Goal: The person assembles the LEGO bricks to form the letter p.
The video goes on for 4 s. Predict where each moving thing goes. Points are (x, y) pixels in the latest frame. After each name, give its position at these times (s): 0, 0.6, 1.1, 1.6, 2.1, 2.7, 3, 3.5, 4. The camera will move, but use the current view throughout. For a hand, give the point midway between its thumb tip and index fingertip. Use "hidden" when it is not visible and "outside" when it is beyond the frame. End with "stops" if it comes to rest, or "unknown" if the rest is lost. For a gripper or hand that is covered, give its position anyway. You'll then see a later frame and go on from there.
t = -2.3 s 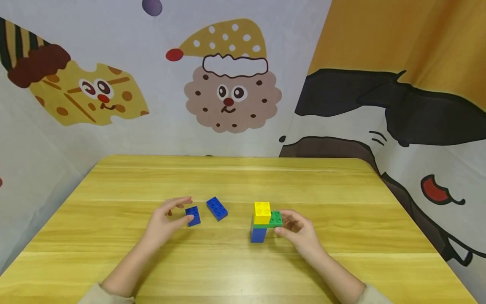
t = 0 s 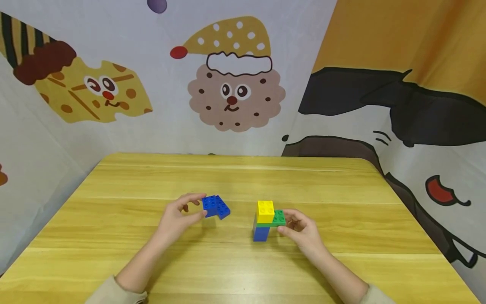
blue square LEGO brick: (210, 206) (222, 199) (239, 194) (256, 194) (277, 197) (284, 204) (286, 206) (286, 210) (287, 211)
left hand: (207, 205) (220, 197) (235, 194) (253, 193) (275, 196) (283, 202) (285, 204) (286, 208) (287, 210)

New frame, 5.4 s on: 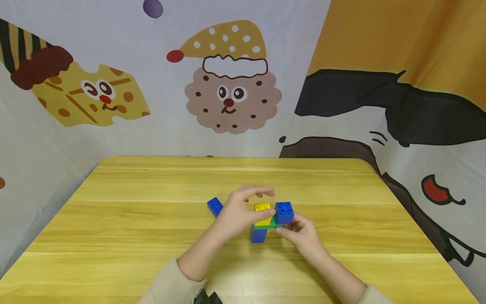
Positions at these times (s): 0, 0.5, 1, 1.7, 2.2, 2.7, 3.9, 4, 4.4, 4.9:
left hand: (277, 202) (261, 197) (245, 197) (228, 195) (223, 198) (219, 203) (221, 210) (221, 210) (221, 211) (223, 203)

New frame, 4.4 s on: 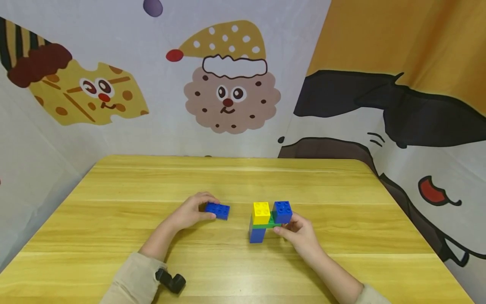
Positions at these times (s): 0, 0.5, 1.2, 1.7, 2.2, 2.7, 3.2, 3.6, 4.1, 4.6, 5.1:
flat blue rectangular LEGO brick: (218, 211) (220, 202) (227, 196) (236, 194) (244, 198) (263, 201) (266, 202) stops
left hand: (220, 211) (222, 203) (230, 198) (240, 195) (249, 199) (268, 202) (271, 204) stops

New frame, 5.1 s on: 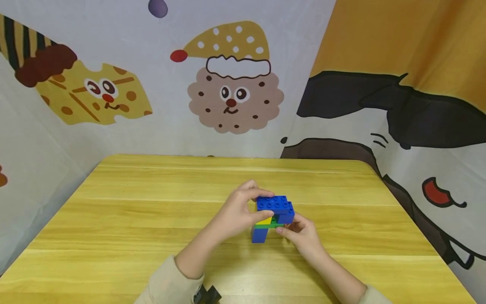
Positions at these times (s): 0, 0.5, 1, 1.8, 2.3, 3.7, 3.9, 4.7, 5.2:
blue square LEGO brick: (286, 215) (286, 215) (286, 215) (286, 215) (286, 215) (276, 208) (275, 209) (270, 206) (268, 212)
flat blue rectangular LEGO brick: (273, 204) (273, 205) (273, 205) (272, 206) (272, 205) (261, 195) (261, 195) (257, 193) (256, 200)
blue, green and yellow LEGO assembly: (263, 226) (263, 226) (263, 226) (263, 226) (263, 226) (258, 223) (257, 224) (253, 220) (252, 225)
left hand: (276, 206) (278, 207) (276, 207) (269, 207) (263, 207) (253, 198) (252, 198) (247, 198) (246, 208)
right hand: (278, 223) (279, 223) (278, 222) (277, 224) (277, 224) (282, 212) (279, 212) (272, 212) (269, 218)

